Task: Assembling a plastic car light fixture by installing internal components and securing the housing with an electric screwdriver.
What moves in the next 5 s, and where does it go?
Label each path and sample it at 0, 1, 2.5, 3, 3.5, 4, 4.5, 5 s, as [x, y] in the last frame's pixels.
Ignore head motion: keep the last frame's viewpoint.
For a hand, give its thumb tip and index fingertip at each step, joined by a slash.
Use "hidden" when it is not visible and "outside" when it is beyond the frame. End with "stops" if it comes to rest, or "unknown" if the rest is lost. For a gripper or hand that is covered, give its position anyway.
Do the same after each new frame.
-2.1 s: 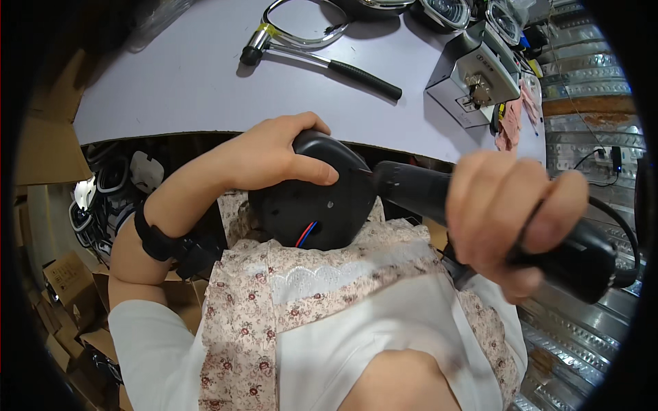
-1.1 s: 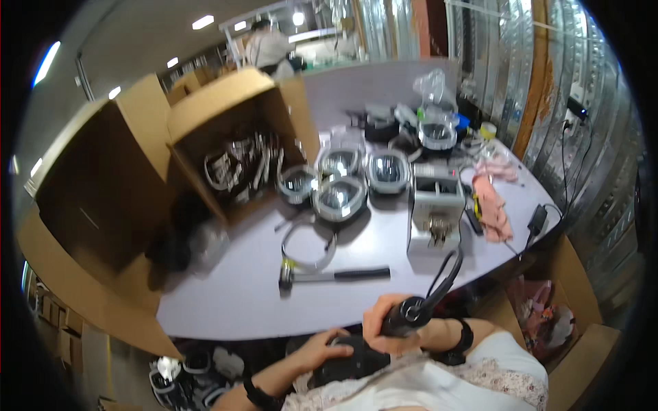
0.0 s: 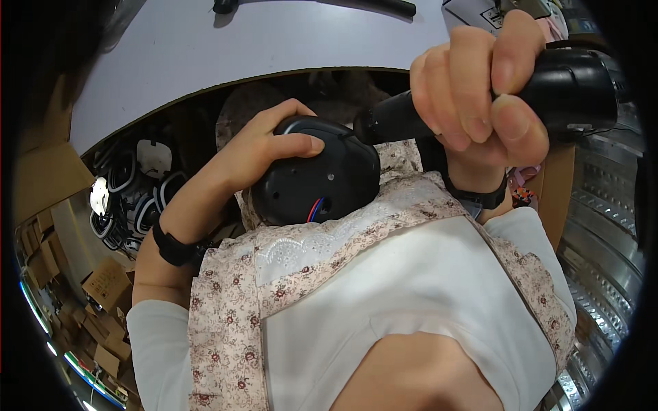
black electric screwdriver: [493, 101] [482, 58] [354, 42] [335, 28] [335, 28] [348, 37] [351, 41] [352, 45]
car light fixture with black housing: [316, 173] [250, 179] [245, 48] [252, 51] [255, 49] [251, 53] [251, 54] [255, 60]
left hand: [316, 145]/[317, 128] [209, 186]/[214, 150] [199, 45]/[207, 34] [204, 59]/[224, 54] [206, 60]/[225, 54] [205, 54]/[227, 48] stops

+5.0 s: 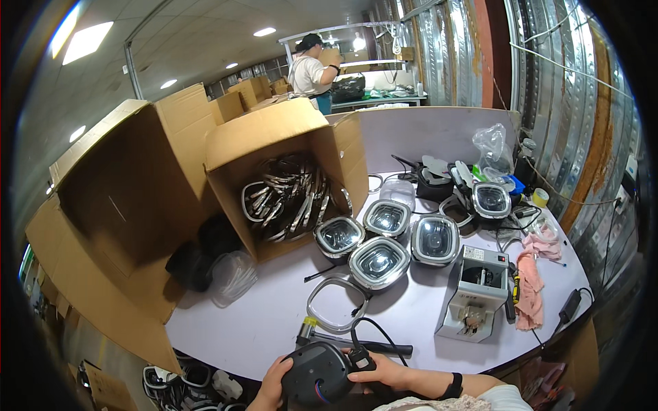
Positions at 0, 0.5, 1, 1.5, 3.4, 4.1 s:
black electric screwdriver: [370, 376] [349, 371] [349, 368] [352, 370] [339, 404] [344, 410]
car light fixture with black housing: [317, 376] [289, 372] [292, 372] [296, 374] outside outside
left hand: [289, 362]/[301, 357] [256, 359]/[267, 351] [259, 359]/[271, 354] [263, 361]/[273, 354] outside/[254, 403] outside
right hand: [349, 378]/[340, 355] [325, 375]/[314, 349] [324, 372]/[315, 349] [326, 375]/[316, 353] outside/[313, 402] outside

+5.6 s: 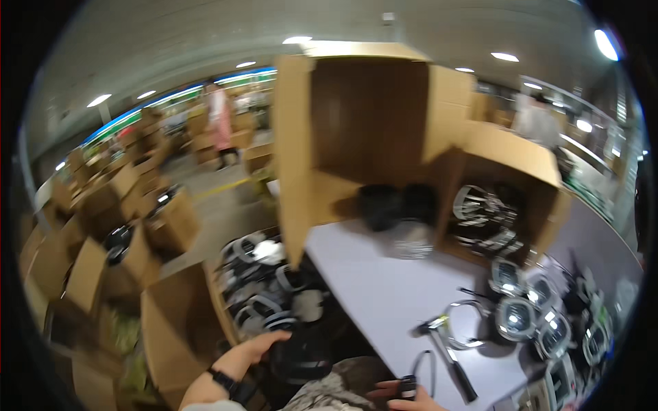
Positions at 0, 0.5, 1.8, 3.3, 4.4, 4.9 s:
black electric screwdriver: [407, 395] [422, 384] [418, 383] [442, 404] [478, 402] outside
car light fixture with black housing: [300, 356] [170, 327] hidden hidden hidden hidden
left hand: [288, 335]/[292, 343] [152, 321]/[159, 325] [217, 327]/[215, 323] [257, 303]/[252, 277] [441, 305]/[441, 303] [508, 310]/[499, 301]
right hand: [390, 403]/[382, 384] [427, 367]/[416, 353] [413, 369]/[406, 359] [437, 400]/[419, 387] outside/[454, 394] outside/[462, 395]

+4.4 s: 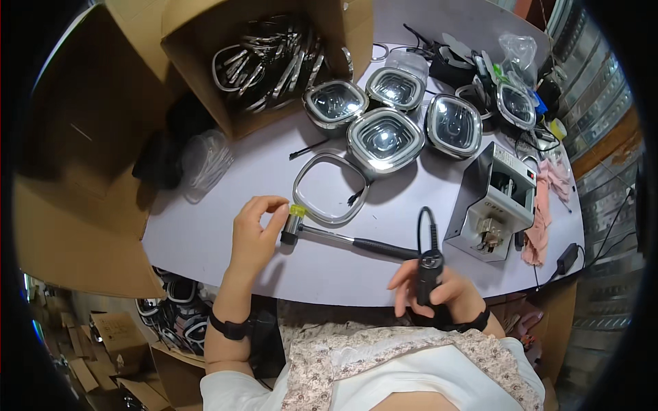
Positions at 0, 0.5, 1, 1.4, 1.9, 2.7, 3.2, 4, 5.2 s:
black electric screwdriver: [428, 282] [438, 282] [417, 235] [414, 227] [411, 235] [416, 229] [416, 230] [419, 226] [419, 224]
car light fixture with chrome rim: [385, 141] [389, 141] [385, 149] [388, 156] [376, 186] stops
left hand: [284, 208]/[283, 203] [378, 137]/[362, 131] [383, 138]/[366, 134] [385, 143]/[364, 137] [371, 197]/[341, 160] [360, 205]/[335, 173] stops
right hand: [438, 302]/[392, 287] [436, 302]/[402, 275] [413, 207]/[408, 192] [411, 192]/[410, 191] [403, 204]/[404, 205] [408, 207]/[405, 207] [408, 209]/[405, 207] [410, 205]/[404, 211] [410, 204]/[404, 211]

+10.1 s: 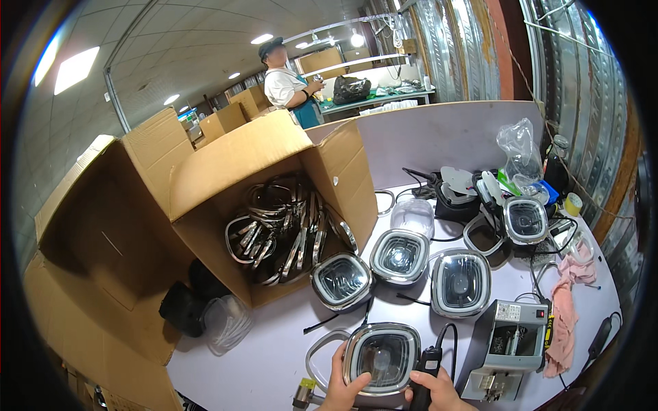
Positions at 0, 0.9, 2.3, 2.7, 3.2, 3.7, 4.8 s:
black electric screwdriver: [425, 385] [424, 384] outside outside outside outside [578, 376]
car light fixture with chrome rim: [381, 359] [381, 358] outside outside outside outside outside
left hand: [369, 374]/[349, 345] [370, 376]/[347, 344] outside outside outside outside outside
right hand: [415, 372]/[409, 378] [414, 372]/[408, 378] outside outside outside outside unknown

